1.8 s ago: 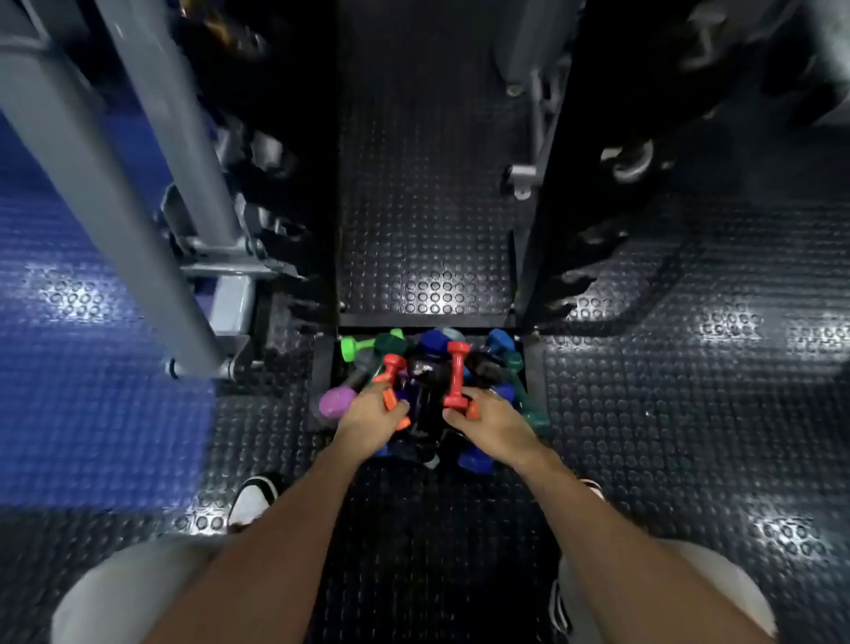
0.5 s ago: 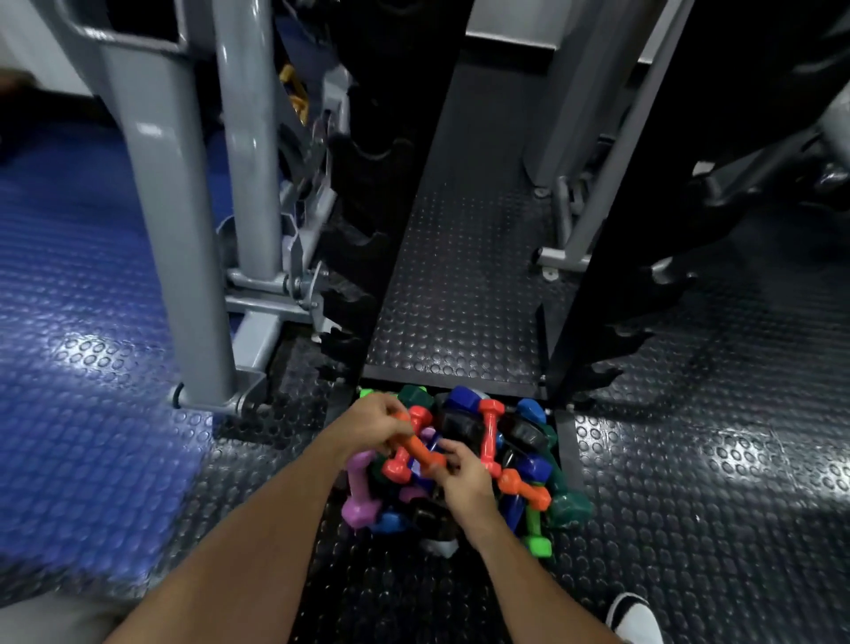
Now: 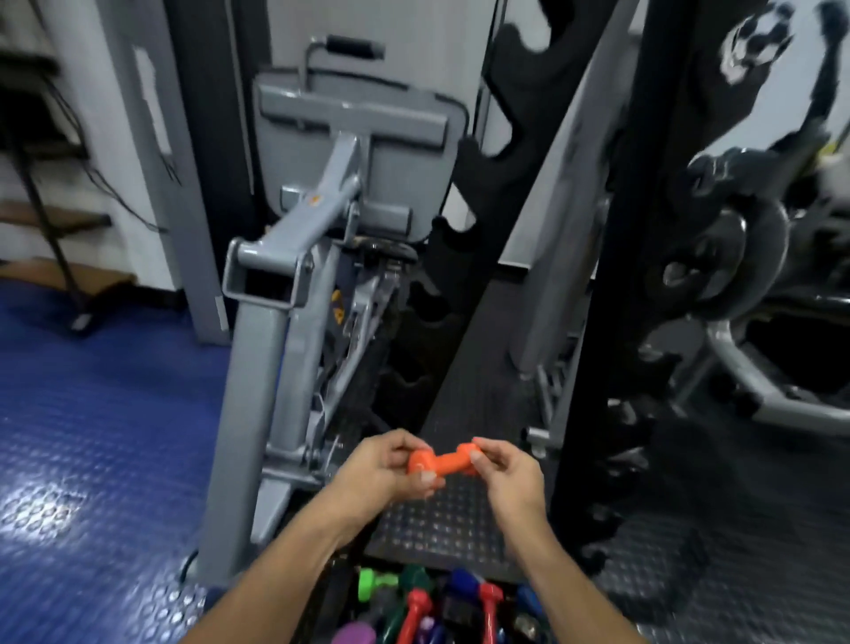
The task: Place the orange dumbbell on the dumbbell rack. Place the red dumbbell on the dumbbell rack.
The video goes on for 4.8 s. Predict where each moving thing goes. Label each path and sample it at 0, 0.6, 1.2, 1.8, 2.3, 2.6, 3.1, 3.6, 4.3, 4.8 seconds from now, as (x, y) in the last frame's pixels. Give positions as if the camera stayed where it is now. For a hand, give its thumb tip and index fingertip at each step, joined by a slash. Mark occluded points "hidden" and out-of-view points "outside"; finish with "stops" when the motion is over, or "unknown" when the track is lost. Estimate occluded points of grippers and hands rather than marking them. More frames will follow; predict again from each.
orange dumbbell: (445, 462) (450, 59) outside outside outside outside outside hidden hidden hidden
left hand: (437, 484)/(429, 461) (457, 94)/(438, 56) outside outside outside outside outside (487, 240)/(455, 221) (409, 618)/(413, 629) outside
right hand: (471, 457)/(470, 445) (498, 141)/(543, 118) (517, 154)/(555, 118) (517, 151)/(552, 113) (518, 151)/(551, 113) (517, 155)/(548, 117) (521, 148)/(571, 116) (510, 354)/(539, 316) (473, 636)/(483, 614) (416, 590)/(416, 578)

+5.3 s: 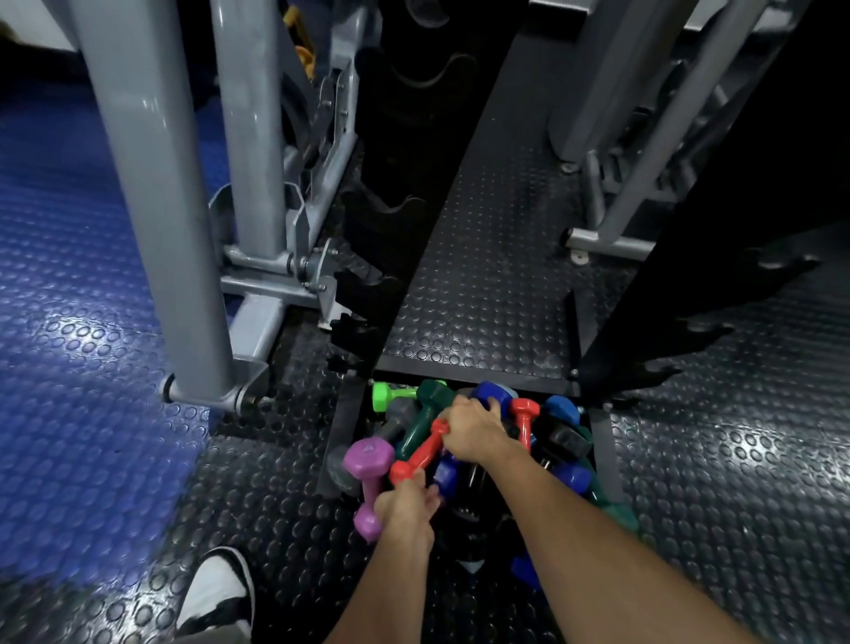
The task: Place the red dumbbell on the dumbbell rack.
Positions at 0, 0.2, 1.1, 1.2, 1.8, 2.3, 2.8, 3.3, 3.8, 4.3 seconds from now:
red dumbbell: (424, 451) (422, 453) (415, 436) (416, 433) (440, 389) outside hidden hidden hidden hidden
left hand: (425, 473)/(428, 479) (425, 469)/(427, 474) (412, 472)/(406, 470) (415, 469)/(414, 469) (431, 424)/(420, 411) (507, 245)/(478, 220) unknown
right hand: (447, 432)/(440, 427) (442, 451)/(431, 430) (421, 406)/(424, 400) (421, 403)/(423, 393) (452, 331)/(459, 320) (531, 26)/(552, 42) unknown

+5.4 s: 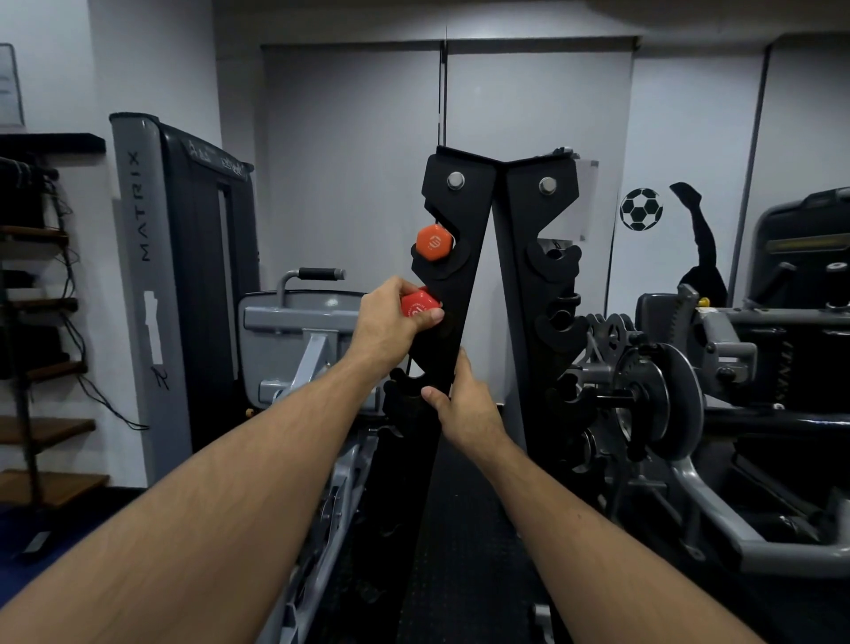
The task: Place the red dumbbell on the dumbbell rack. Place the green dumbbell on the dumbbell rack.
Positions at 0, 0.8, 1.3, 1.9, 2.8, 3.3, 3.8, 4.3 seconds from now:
left hand: (442, 312)/(420, 293) (448, 319)/(416, 286) (432, 373)/(382, 330) outside outside outside outside outside
right hand: (428, 388)/(448, 342) (418, 401)/(443, 348) (417, 479)/(473, 413) outside outside outside outside outside

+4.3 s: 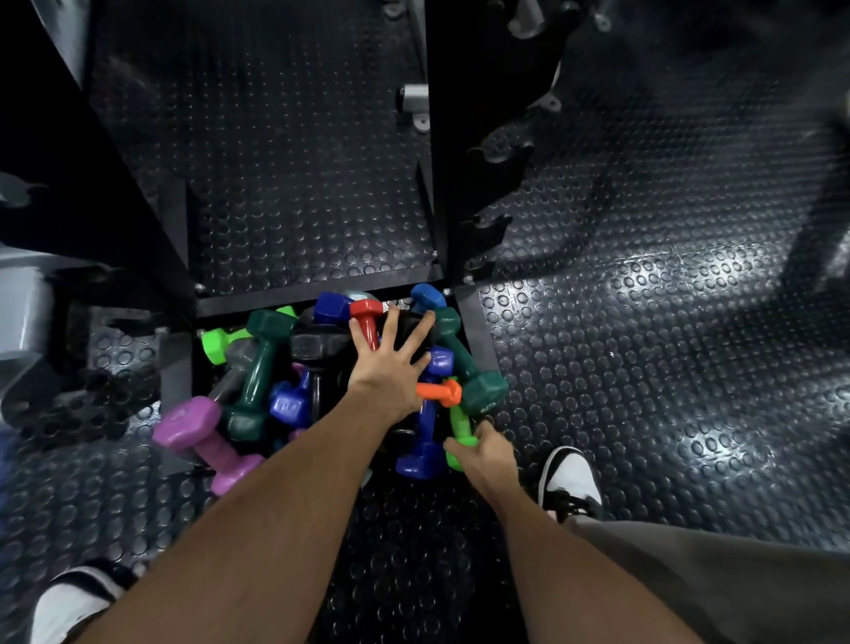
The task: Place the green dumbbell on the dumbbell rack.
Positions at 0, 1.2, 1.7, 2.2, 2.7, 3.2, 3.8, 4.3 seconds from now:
bright green dumbbell: (460, 430) (435, 426) (304, 280) hidden hidden hidden hidden hidden
left hand: (425, 395)/(428, 348) (400, 421)/(387, 360) (307, 262)/(326, 288) unknown
right hand: (442, 440)/(464, 447) (444, 430)/(461, 384) (358, 265)/(355, 204) unknown

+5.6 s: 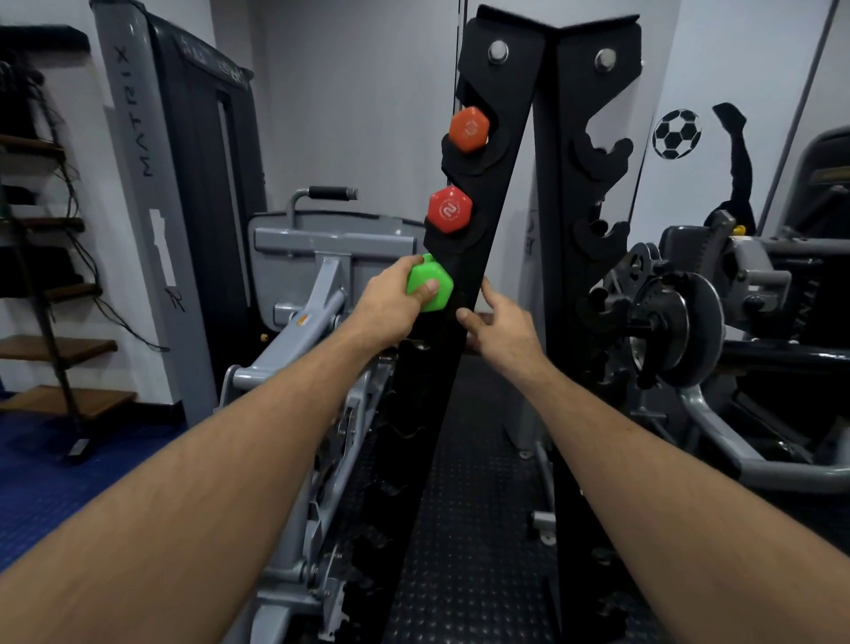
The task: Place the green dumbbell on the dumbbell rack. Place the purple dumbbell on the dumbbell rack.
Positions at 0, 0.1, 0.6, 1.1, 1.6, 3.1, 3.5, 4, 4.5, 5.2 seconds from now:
purple dumbbell: outside outside outside outside outside outside outside (422, 554) (367, 455) (387, 338)
left hand: (436, 282)/(423, 258) (441, 282)/(415, 260) (395, 455)/(371, 434) outside outside outside outside (406, 598)/(400, 558) (404, 496)/(366, 458) (417, 371)/(384, 343)
right hand: (457, 309)/(479, 270) (464, 316)/(494, 282) (465, 514)/(492, 470) outside outside outside outside (458, 491)/(455, 524) (435, 375)/(451, 377) (436, 391)/(448, 350)

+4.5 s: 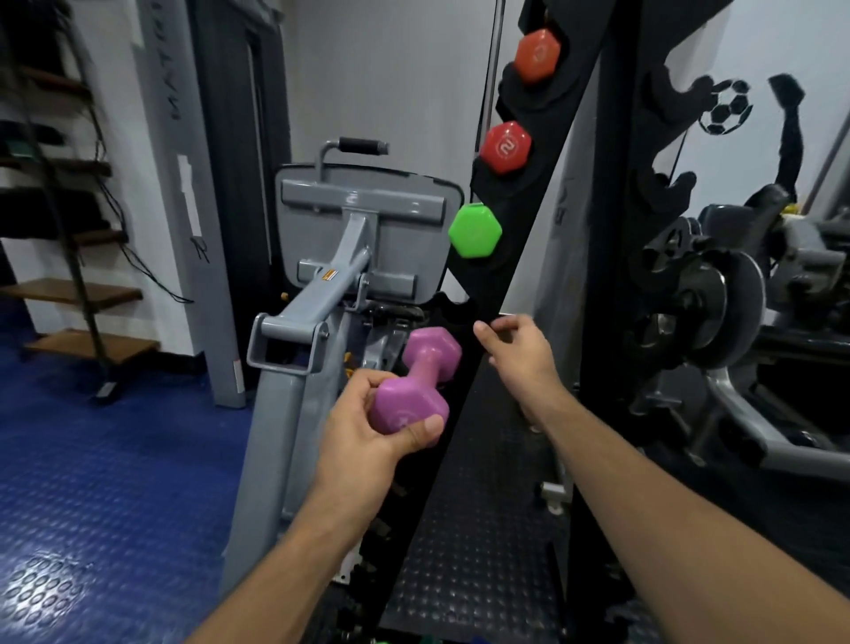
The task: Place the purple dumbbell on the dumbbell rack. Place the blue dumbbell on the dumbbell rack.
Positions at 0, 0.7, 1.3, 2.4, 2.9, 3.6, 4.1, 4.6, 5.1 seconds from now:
purple dumbbell: (418, 382) (430, 280) (451, 296) (449, 302) (447, 301) hidden hidden hidden hidden
left hand: (450, 427)/(412, 389) (458, 317)/(425, 286) (475, 323)/(448, 293) (470, 324)/(449, 297) (404, 450)/(387, 436) outside outside outside outside
right hand: (474, 322)/(488, 327) (471, 341)/(486, 302) (468, 340)/(489, 304) (478, 346)/(496, 318) (492, 503)/(501, 479) outside outside outside outside

